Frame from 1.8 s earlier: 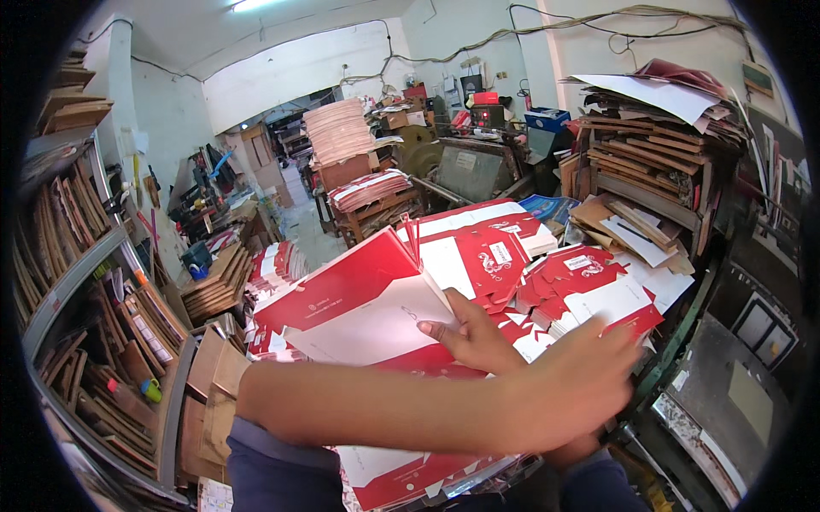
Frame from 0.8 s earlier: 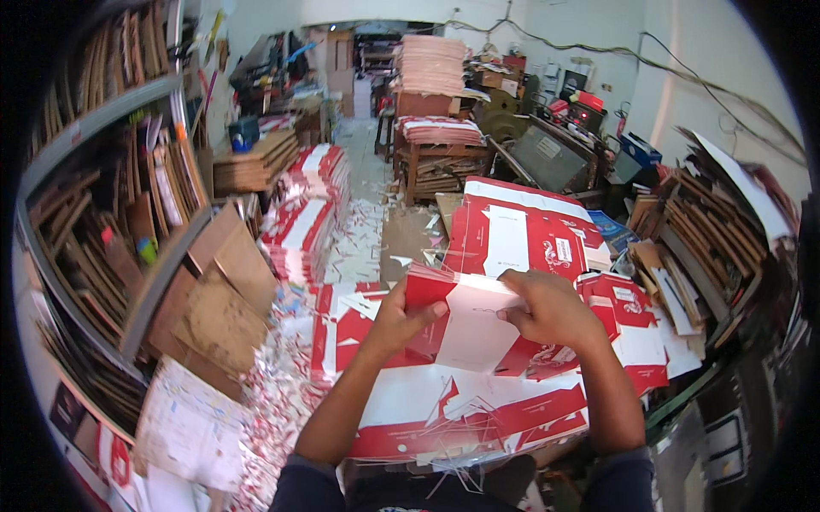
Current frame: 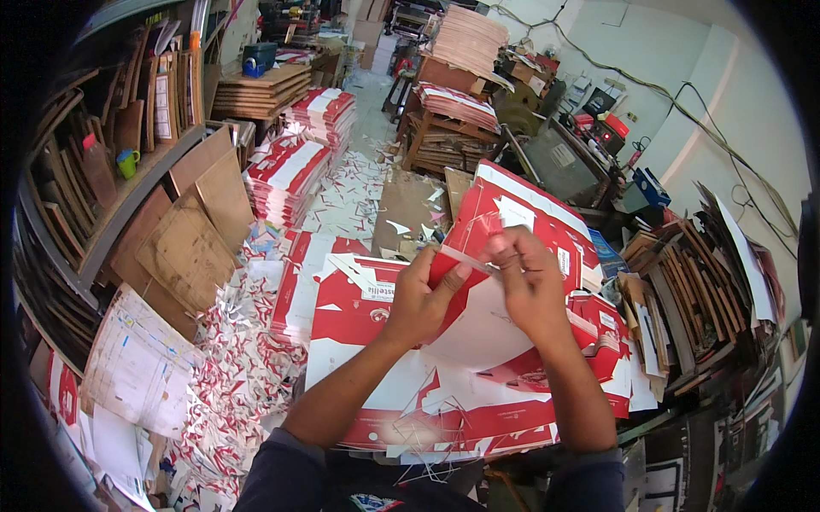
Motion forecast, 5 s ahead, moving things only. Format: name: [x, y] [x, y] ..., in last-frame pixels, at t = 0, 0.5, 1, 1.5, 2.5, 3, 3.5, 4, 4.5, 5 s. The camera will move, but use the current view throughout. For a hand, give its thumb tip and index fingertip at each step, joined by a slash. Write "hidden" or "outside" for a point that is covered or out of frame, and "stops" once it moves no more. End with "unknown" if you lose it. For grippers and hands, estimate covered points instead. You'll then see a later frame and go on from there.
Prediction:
stack of red and white carton blanks: [493, 320] [526, 315] [490, 316] [491, 322] [499, 322] [495, 317] [491, 316] [489, 316] [498, 311] [501, 316]
left hand: [467, 266]/[458, 256] [464, 258]/[451, 254] [469, 264]/[457, 253] [489, 291]/[455, 254] [483, 294]/[444, 257] [482, 286]/[442, 255] [486, 288]/[440, 257] [483, 292]/[447, 256] [465, 258]/[449, 254] [441, 264]/[437, 257]
right hand: [493, 245]/[489, 252] [530, 196]/[533, 175] [510, 294]/[515, 270] [508, 295]/[517, 275] [521, 295]/[522, 287] [522, 285]/[523, 272] [512, 298]/[517, 282] [494, 290]/[503, 285] [487, 312]/[494, 302] [552, 248]/[534, 265]

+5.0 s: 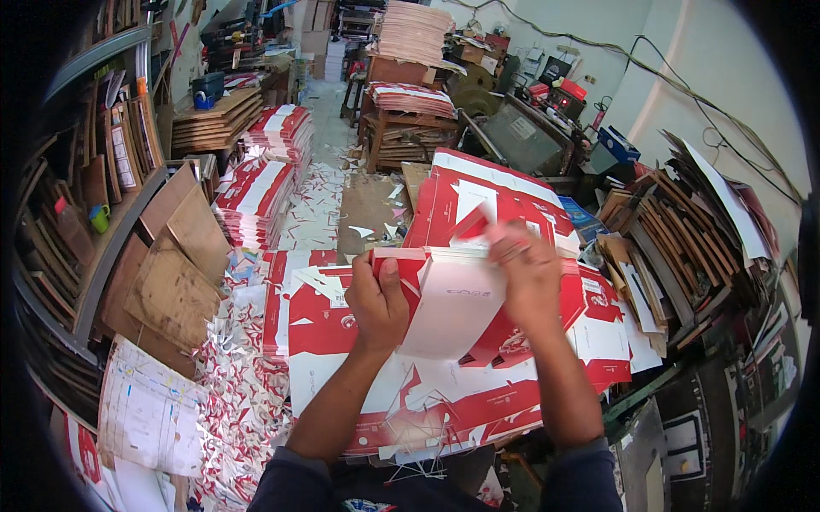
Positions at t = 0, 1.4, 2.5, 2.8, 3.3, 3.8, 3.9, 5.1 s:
stack of red and white carton blanks: [461, 305] [494, 313] [506, 319] [508, 323] [511, 320] [501, 322] stops
bunch of thin cardboard trim strips: hidden [468, 306] [476, 320] [474, 312] [490, 322] [470, 313] [472, 314] [468, 305]
left hand: [387, 262]/[387, 256] [485, 289]/[487, 255] [511, 293]/[513, 279] [513, 303]/[515, 280] [514, 299]/[517, 280] [501, 290]/[508, 274] [501, 289]/[506, 273] [504, 297]/[506, 274]
right hand: [493, 227]/[482, 247] [531, 303]/[544, 277] [526, 300]/[533, 284] [535, 297]/[529, 283] [550, 283]/[552, 265] [514, 305]/[531, 288] [516, 303]/[530, 291] [513, 304]/[516, 287]

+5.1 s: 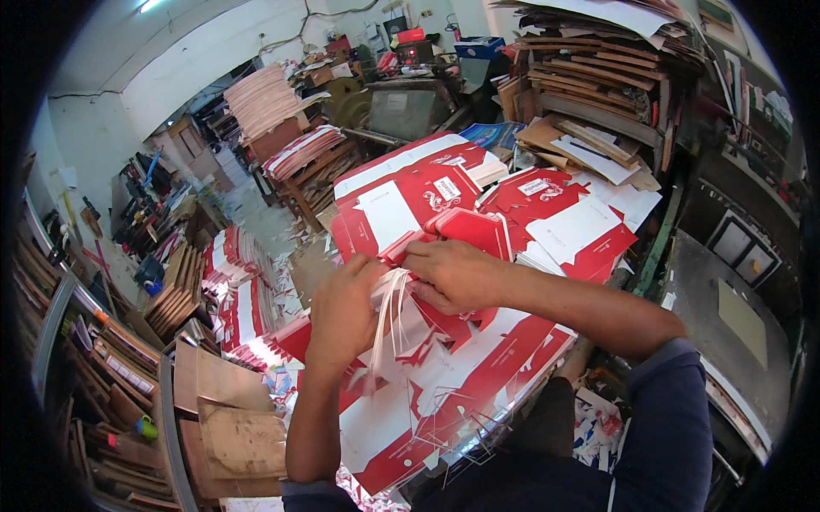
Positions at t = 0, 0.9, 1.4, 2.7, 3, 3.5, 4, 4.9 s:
stack of red and white carton blanks: [416, 307] [407, 310] [390, 296] [381, 327] [377, 332] [370, 336] [391, 324] [392, 329]
bunch of thin cardboard trim strips: [388, 314] [402, 321] [381, 370] hidden hidden hidden hidden hidden
left hand: [396, 292]/[384, 273] [392, 305]/[385, 287] [393, 286]/[373, 266] [153, 319]/[184, 345] [294, 376]/[235, 342] [343, 345]/[295, 315] [342, 337]/[320, 324] [325, 338]/[308, 331]
right hand: [419, 287]/[410, 271] [416, 295]/[418, 282] [408, 344]/[416, 333] [379, 264]/[395, 259] [379, 265]/[393, 261] [361, 317]/[366, 271] [497, 240]/[490, 192] [509, 271]/[516, 254]

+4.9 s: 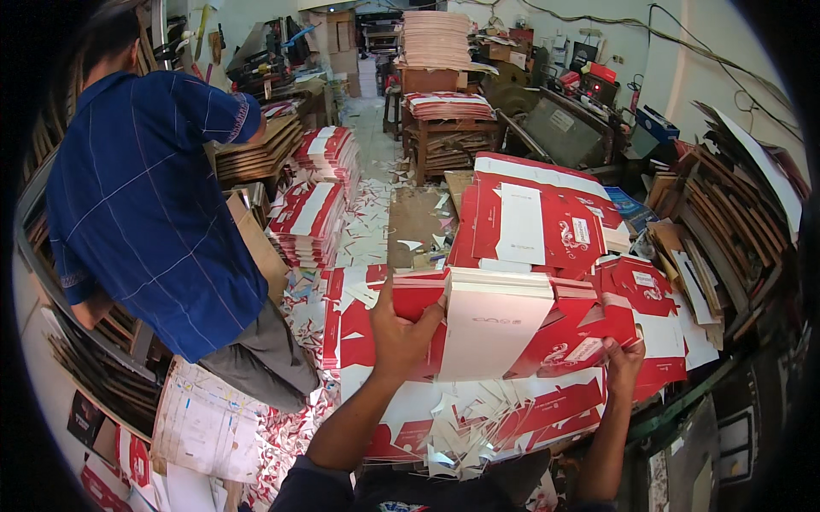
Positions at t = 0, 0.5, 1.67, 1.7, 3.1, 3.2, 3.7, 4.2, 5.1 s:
stack of red and white carton blanks: [496, 326] [499, 330] [488, 336] [488, 336] [508, 328] [506, 328] [514, 333] [515, 334] [518, 353]
left hand: [441, 298]/[426, 280] [439, 303]/[421, 279] [435, 298]/[409, 281] [435, 298]/[409, 281] [512, 325]/[485, 282] [517, 322]/[491, 283] [535, 326]/[507, 275] [525, 337]/[515, 280] [520, 366]/[517, 323]
right hand: [608, 340]/[617, 329] [617, 313]/[635, 274] [446, 271]/[439, 259] [445, 262]/[440, 250] [555, 311]/[551, 264] [549, 304]/[549, 261] [553, 306]/[560, 282] [555, 290]/[552, 293] [555, 347]/[543, 345]

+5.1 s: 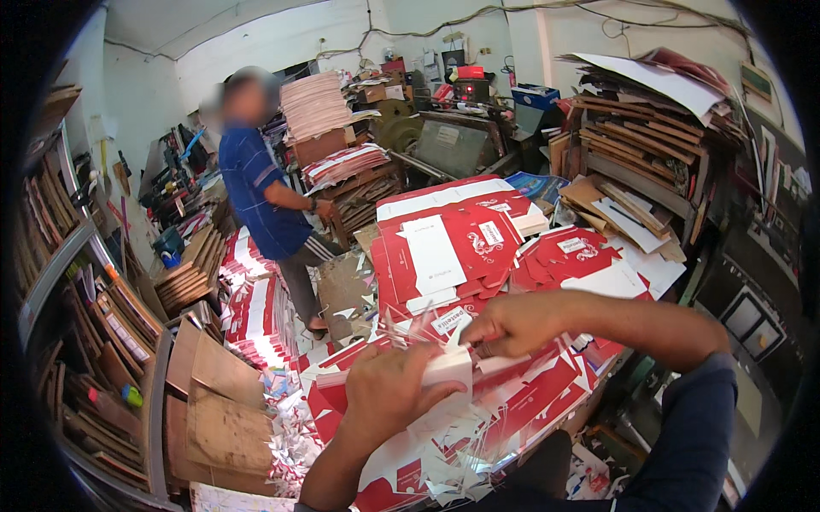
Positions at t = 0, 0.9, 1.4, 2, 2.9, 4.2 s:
stack of red and white carton blanks: [448, 378] [452, 379] [443, 368] [438, 364] [440, 390] [438, 391]
stack of red and white carton blanks: [442, 255] [442, 255] [442, 255] [442, 255] [446, 254] [403, 186]
left hand: [455, 388]/[433, 354] [454, 369]/[440, 340] [452, 363]/[427, 328] [373, 410]/[339, 393] [399, 396]/[394, 402] [370, 378]/[395, 386]
right hand: [482, 359]/[473, 360] [353, 297]/[321, 271] [555, 315]/[578, 235] [536, 349]/[546, 317] [512, 217]/[536, 210] [559, 121]/[551, 119]

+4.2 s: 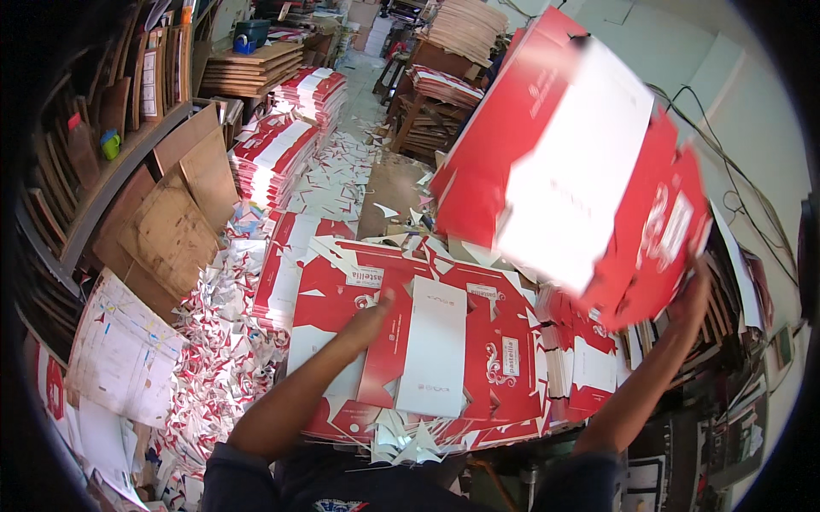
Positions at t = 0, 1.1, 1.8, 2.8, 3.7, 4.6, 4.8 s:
stack of red and white carton blanks: [436, 348] [496, 331] [467, 335] [478, 334] [482, 335] [449, 314] [430, 332]
stack of red and white carton blanks: [577, 173] [525, 293] [482, 310] [482, 303] [485, 306] [449, 311] [431, 328]
left hand: [390, 293]/[393, 313] [425, 340]/[423, 292] [410, 315]/[391, 265] [360, 366]/[343, 315] [344, 339]/[294, 271] [378, 327]/[369, 303] [367, 333]/[368, 329]
right hand: [695, 245]/[685, 235] [602, 379]/[614, 357] [564, 381]/[573, 358] [574, 380]/[578, 360] [578, 382]/[579, 361] [556, 352]/[539, 349] [522, 353]/[508, 367]

